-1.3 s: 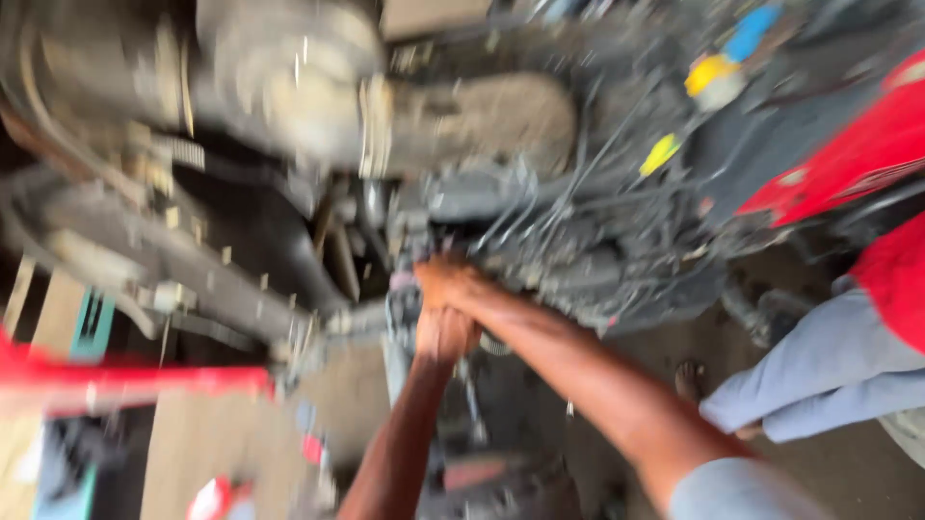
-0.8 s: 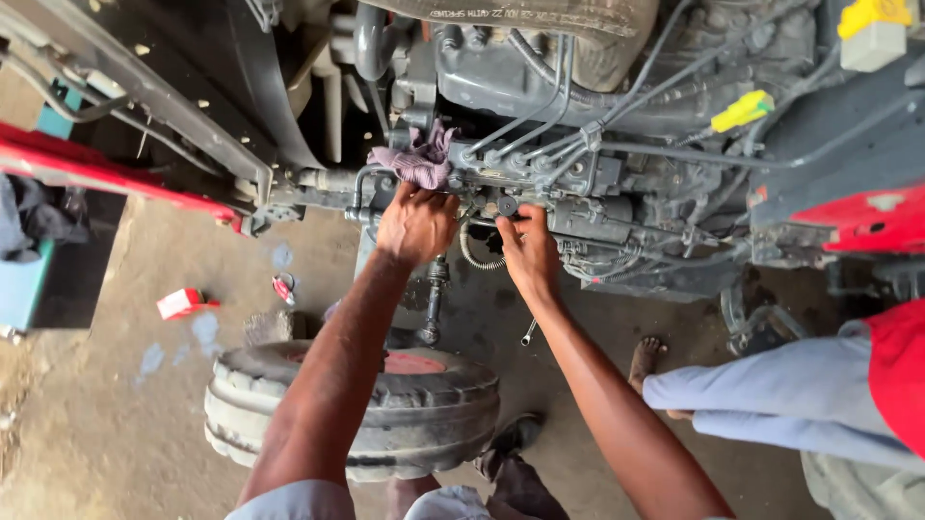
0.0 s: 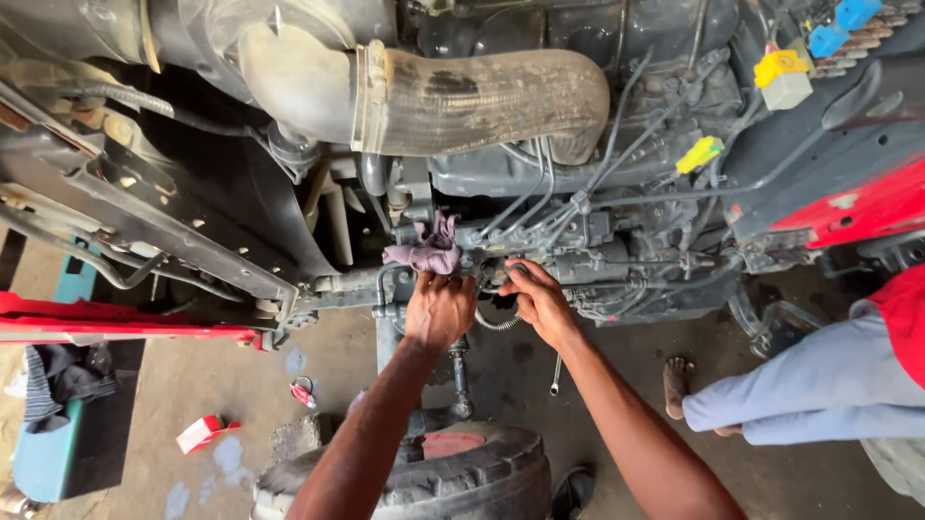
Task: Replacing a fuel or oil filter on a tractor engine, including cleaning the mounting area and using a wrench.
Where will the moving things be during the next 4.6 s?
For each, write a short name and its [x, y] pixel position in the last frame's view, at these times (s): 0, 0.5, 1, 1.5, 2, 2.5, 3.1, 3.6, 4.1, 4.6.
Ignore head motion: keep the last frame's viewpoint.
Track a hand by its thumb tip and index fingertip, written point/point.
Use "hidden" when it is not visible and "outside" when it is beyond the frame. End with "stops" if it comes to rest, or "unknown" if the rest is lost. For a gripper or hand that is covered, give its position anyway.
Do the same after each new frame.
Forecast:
left hand: [472, 293]/[464, 286] [471, 292]/[464, 280] [466, 291]/[465, 279] [464, 287]/[461, 280] [463, 292]/[460, 286] [455, 294]/[455, 288] [460, 289]/[456, 284] [460, 300]/[460, 288] [452, 299]/[452, 289] [451, 305]/[449, 288]
right hand: [517, 270]/[507, 263] [512, 267]/[503, 266] [512, 267]/[502, 264] [506, 258]/[500, 258] [506, 267]/[500, 268] [503, 279]/[498, 283] [500, 271]/[499, 282] [504, 271]/[500, 273] [498, 278]/[493, 286] [499, 270]/[490, 272]

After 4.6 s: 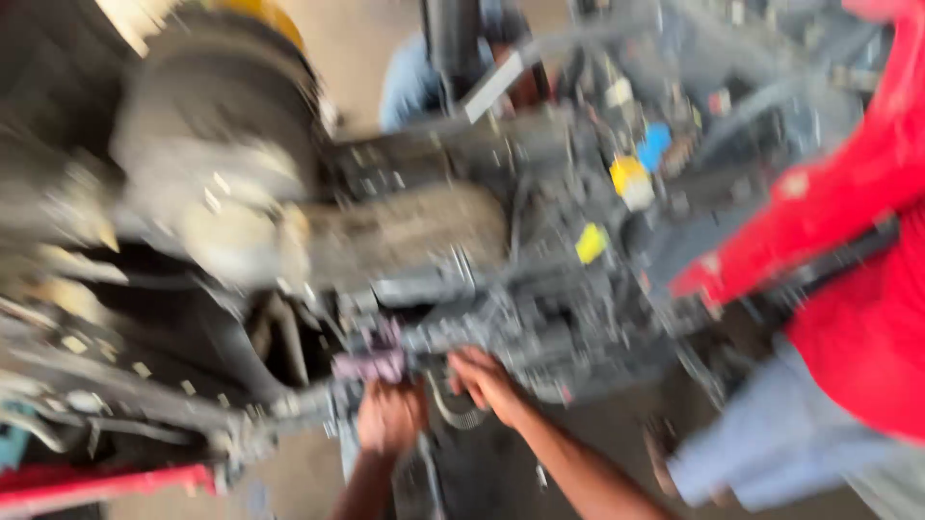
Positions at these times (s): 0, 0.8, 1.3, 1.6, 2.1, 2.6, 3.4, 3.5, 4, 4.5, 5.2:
left hand: [418, 402]/[413, 385] [420, 390]/[416, 386] [415, 390]/[412, 389] [416, 398]/[414, 392] [405, 393]/[401, 388] [399, 387]/[394, 385] [412, 381]/[406, 378] [413, 381]/[406, 378] [416, 379]/[406, 376] [405, 393]/[402, 386] [388, 402]/[386, 388]
right hand: [458, 358]/[450, 361] [451, 356]/[447, 360] [453, 361]/[450, 364] [453, 364]/[448, 367] [447, 357]/[441, 357] [441, 355]/[432, 352] [454, 351]/[446, 345] [453, 350]/[445, 345] [453, 349]/[446, 343] [450, 363]/[447, 356] [426, 364]/[422, 365]

